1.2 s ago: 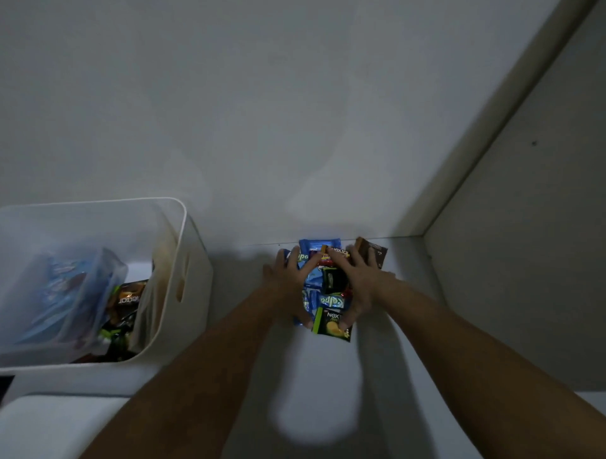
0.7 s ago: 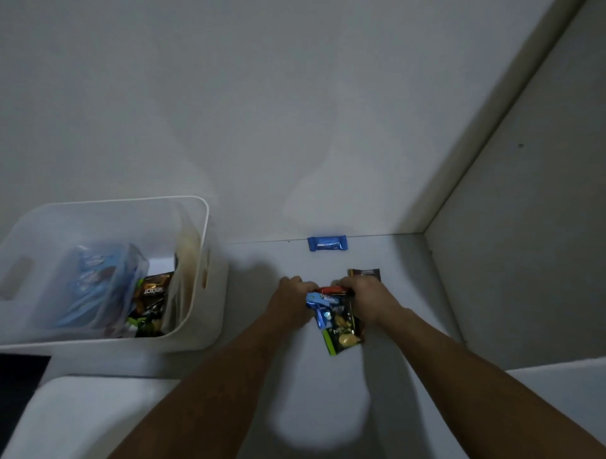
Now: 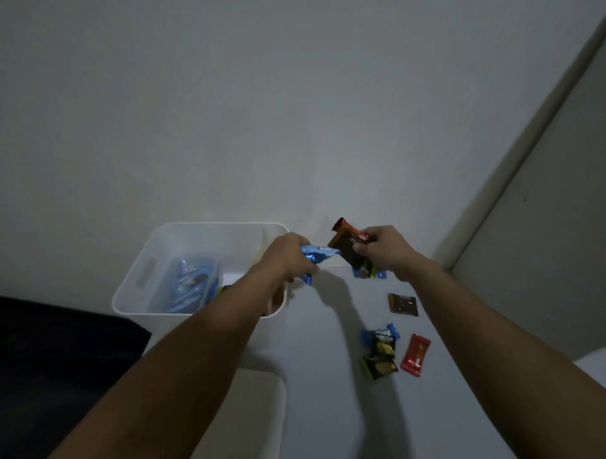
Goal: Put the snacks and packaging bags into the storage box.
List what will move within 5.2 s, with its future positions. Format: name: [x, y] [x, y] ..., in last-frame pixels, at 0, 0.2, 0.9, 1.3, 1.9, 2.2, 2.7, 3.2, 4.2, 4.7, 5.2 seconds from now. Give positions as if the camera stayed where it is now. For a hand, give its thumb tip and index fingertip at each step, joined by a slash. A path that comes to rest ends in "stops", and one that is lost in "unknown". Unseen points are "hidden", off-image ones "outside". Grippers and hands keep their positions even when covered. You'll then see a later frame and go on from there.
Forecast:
bunch of blue snack packets: [317, 255] [265, 257] [230, 294] [230, 294] [230, 294] [230, 294] [230, 294] [230, 294] hidden hidden hidden
bunch of brown and orange snack packets: [349, 243] [308, 235] [243, 277] [243, 277] [243, 277] [243, 277] [243, 277] [243, 277] hidden hidden hidden
bunch of black-green and blue snack packets: [381, 352] [381, 352] [381, 352] [381, 352] [384, 353] [360, 324] [341, 299] [346, 309] [220, 296] stops
red snack packet: [416, 354] [416, 354] [416, 354] [416, 354] [402, 339] [390, 311] [370, 290] [380, 301] [237, 280] stops
small blue snack bar: [371, 274] [371, 274] [371, 274] [371, 274] [371, 274] [371, 274] [362, 278] [373, 295] hidden hidden hidden
small brown snack packet: [403, 305] [403, 305] [403, 305] [403, 305] [403, 305] [392, 294] hidden hidden hidden hidden hidden
white box lid: [241, 416] [241, 416] [241, 416] [241, 416] [241, 416] [241, 416] [241, 416] [241, 416] [241, 416] [241, 416] [188, 446]
left hand: [315, 273]/[313, 258] [262, 275]/[255, 264] [214, 249]/[221, 260] [339, 258]/[337, 253] [403, 383]/[393, 323] [387, 338]/[369, 300] [359, 307]/[350, 287] [359, 311]/[354, 297] [201, 242]/[199, 252] [113, 281]/[127, 304] [129, 395]/[128, 407]
right hand: [358, 247]/[354, 244] [306, 238]/[308, 236] [266, 228]/[270, 241] [368, 281]/[376, 282] [402, 339]/[404, 311] [392, 312]/[385, 276] [371, 288]/[364, 273] [387, 305]/[385, 294] [235, 234]/[250, 236] [256, 313]/[260, 318] [247, 424]/[263, 417]

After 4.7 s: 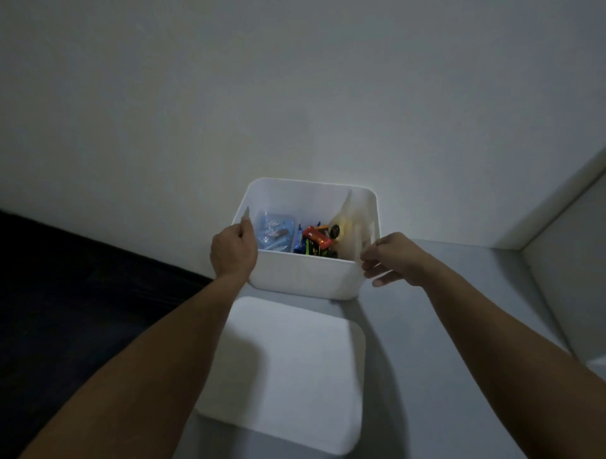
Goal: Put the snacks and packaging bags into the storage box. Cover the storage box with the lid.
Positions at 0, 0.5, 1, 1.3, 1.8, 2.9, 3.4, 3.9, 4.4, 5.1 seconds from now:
white box lid: [282, 371] [284, 369] [285, 352] [283, 303] [302, 217] [305, 215] [306, 218] stops
left hand: [241, 216]/[245, 239] [230, 321]/[225, 333] [216, 303]/[199, 322] [186, 255]/[207, 272] [221, 208]/[233, 199] [284, 192]/[274, 176] [295, 216]/[287, 197] [288, 206]/[276, 185] [288, 205]/[276, 185] [293, 272]/[296, 211]
right hand: [364, 258]/[364, 263] [344, 353]/[354, 352] [355, 317]/[369, 325] [370, 264]/[377, 273] [384, 202]/[388, 198] [341, 195]/[353, 182] [329, 220]/[343, 203] [327, 218]/[343, 200] [323, 200]/[344, 184] [328, 276]/[331, 216]

